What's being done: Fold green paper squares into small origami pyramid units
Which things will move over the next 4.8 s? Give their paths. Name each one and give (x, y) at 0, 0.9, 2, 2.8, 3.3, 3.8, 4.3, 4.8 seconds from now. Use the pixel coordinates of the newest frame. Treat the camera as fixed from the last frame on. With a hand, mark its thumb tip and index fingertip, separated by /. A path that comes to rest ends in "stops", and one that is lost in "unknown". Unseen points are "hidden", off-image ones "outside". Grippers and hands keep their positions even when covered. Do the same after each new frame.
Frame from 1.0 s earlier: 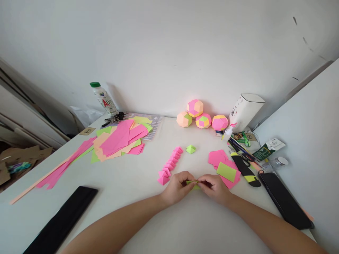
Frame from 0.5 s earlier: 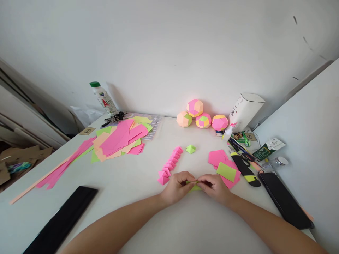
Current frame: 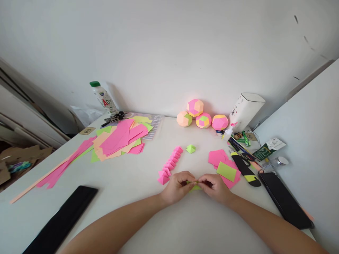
left hand: (196, 183)/(198, 185) (196, 183)/(197, 185) (197, 184)/(197, 186) (196, 186)/(194, 188) (197, 188)/(196, 190) (196, 180)/(192, 183) (197, 181)/(188, 186) (197, 179)/(194, 184)
right hand: (199, 183)/(198, 187) (199, 184)/(199, 189) (199, 185)/(201, 190) (201, 187)/(201, 190) (202, 189)/(203, 192) (200, 186)/(203, 185) (200, 180)/(201, 186) (199, 184)/(200, 184)

